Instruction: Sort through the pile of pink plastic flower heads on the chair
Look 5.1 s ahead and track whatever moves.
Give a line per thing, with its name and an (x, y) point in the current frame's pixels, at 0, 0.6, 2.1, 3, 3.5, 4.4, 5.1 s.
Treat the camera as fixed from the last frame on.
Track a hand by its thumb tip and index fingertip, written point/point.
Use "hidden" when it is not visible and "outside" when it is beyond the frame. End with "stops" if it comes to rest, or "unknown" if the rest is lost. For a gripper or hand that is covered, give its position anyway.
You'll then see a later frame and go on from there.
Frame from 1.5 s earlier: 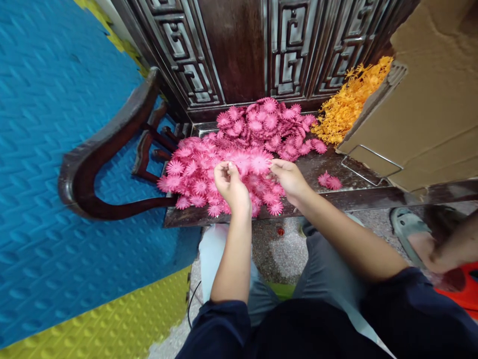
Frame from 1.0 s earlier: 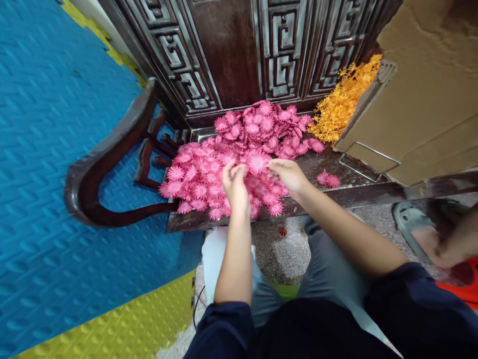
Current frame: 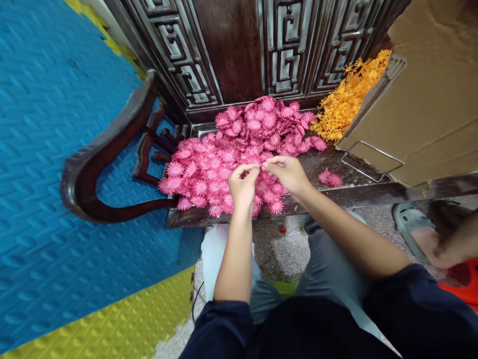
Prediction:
stack of pink plastic flower heads: (259, 165) (261, 164) (284, 145) (266, 159) (262, 160) stops
left hand: (258, 167)/(258, 165) (257, 162)/(258, 166) (205, 160)/(215, 172) (231, 161)/(227, 166) (254, 160)/(250, 158) (257, 166)/(258, 166) (258, 163)/(258, 163)
right hand: (263, 165)/(264, 165) (265, 163)/(266, 164) (291, 153)/(292, 151) (277, 160)/(275, 162) (271, 162)/(270, 160) stops

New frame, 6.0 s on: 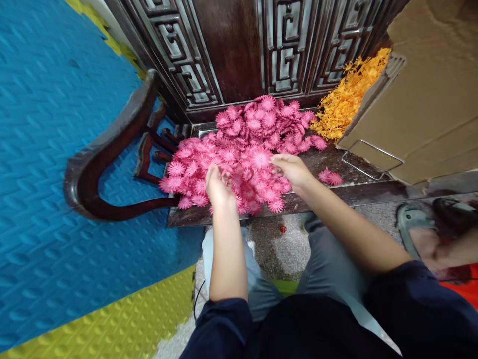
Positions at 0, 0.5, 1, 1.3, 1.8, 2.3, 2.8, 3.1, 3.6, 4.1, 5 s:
pink plastic flower head: hidden hidden hidden (251, 158) (208, 162) hidden hidden hidden hidden hidden hidden
left hand: (214, 165)/(214, 163) (263, 164)/(260, 165) (257, 165)/(260, 166) (244, 163)/(246, 163) (204, 166)/(208, 172) (255, 162)/(253, 161) (262, 166)/(264, 164) (257, 167)/(261, 168) (260, 168)/(263, 167) (265, 167)/(265, 166) (257, 167)/(260, 169)

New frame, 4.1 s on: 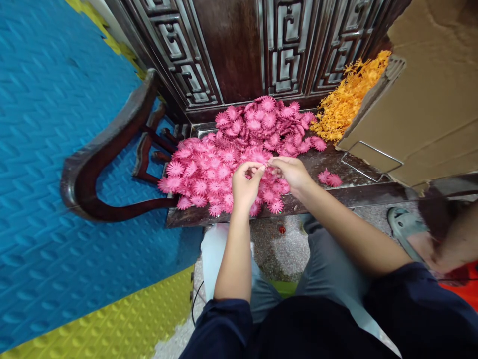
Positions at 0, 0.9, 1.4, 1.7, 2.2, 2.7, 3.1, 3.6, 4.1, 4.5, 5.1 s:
left hand: (265, 168)/(264, 167) (257, 168)/(260, 170) (259, 165)/(259, 166) (256, 166)/(254, 166) (255, 165)/(252, 169) (258, 166)/(257, 170) (218, 164)/(218, 177) (216, 162)/(213, 162) (263, 163)/(261, 162) stops
right hand: (269, 162)/(269, 162) (266, 165)/(265, 165) (259, 166)/(260, 160) (258, 167)/(259, 162) (259, 163)/(258, 164) (258, 168)/(260, 167) (270, 156)/(272, 160) (265, 161)/(266, 163) stops

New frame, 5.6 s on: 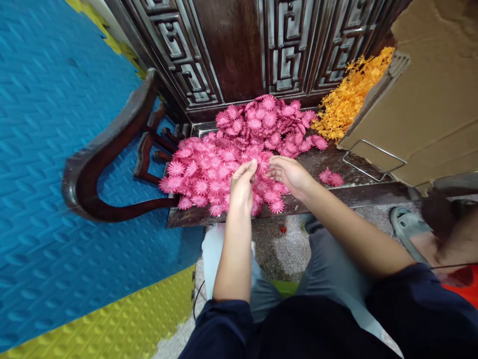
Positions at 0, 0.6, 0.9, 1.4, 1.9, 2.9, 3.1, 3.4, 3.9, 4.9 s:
stack of pink plastic flower heads: (262, 163) (262, 160) (276, 149) (264, 160) (260, 165) (266, 161) (269, 162) (268, 159) (256, 165) (287, 165)
pink plastic flower head: hidden (246, 163) (207, 166) hidden hidden hidden hidden hidden hidden hidden
left hand: (257, 159)/(256, 164) (236, 161)/(241, 173) (200, 166)/(209, 176) (208, 161)/(215, 171) (219, 157)/(223, 166) (247, 161)/(234, 158) (250, 163)/(238, 159) (250, 164)/(242, 161) (257, 165)/(249, 162) (227, 164)/(218, 163)
right hand: (269, 161)/(269, 163) (271, 161)/(274, 163) (285, 154)/(287, 155) (274, 159)/(273, 158) (270, 162)/(270, 161) (276, 158)/(276, 161) (278, 159)/(279, 162) (275, 159)/(273, 157) (256, 169)/(259, 168) (277, 151)/(278, 151)

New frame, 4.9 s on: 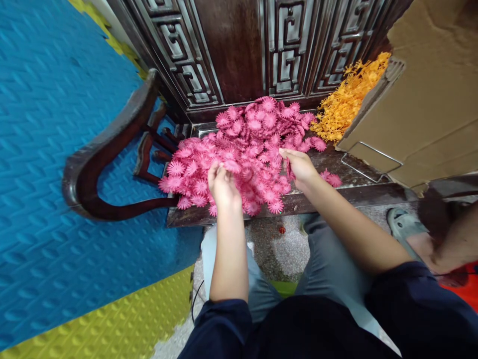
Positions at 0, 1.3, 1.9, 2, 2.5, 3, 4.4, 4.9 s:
stack of pink plastic flower heads: (287, 166) (279, 169) (263, 169) (261, 169) (260, 164) (262, 162) stops
left hand: (227, 164)/(219, 163) (245, 162)/(234, 156) (256, 163)/(256, 162) (253, 162)/(254, 160) (261, 164)/(258, 162) (262, 165)/(262, 163) (214, 163)/(215, 162) (262, 163)/(261, 164)
right hand: (277, 151)/(278, 151) (273, 157)/(273, 160) (265, 158)/(267, 163) (263, 161)/(266, 165) (267, 163)/(267, 163) (266, 164)/(265, 163) (276, 158)/(277, 158) (268, 160)/(269, 160)

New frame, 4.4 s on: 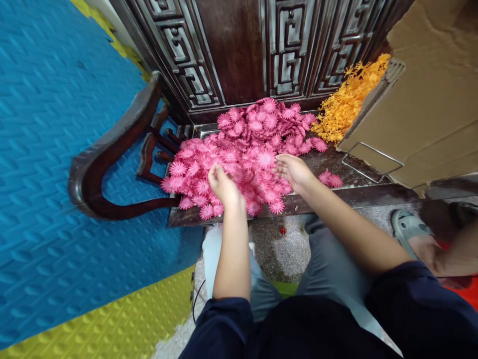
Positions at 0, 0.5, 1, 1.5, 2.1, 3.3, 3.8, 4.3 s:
stack of pink plastic flower heads: (266, 159) (264, 161) (262, 163) stops
left hand: (215, 164)/(216, 162) (262, 163)/(262, 164) (260, 164)/(261, 166) (260, 168)/(261, 169) (237, 167)/(237, 168) (260, 165)/(259, 166) (259, 169)/(260, 172) (260, 166)/(262, 166)
right hand: (276, 158)/(277, 159) (268, 161)/(269, 161) (267, 164)/(266, 164) (265, 167)/(265, 167) (270, 161)/(271, 164) (265, 164)/(264, 164) stops

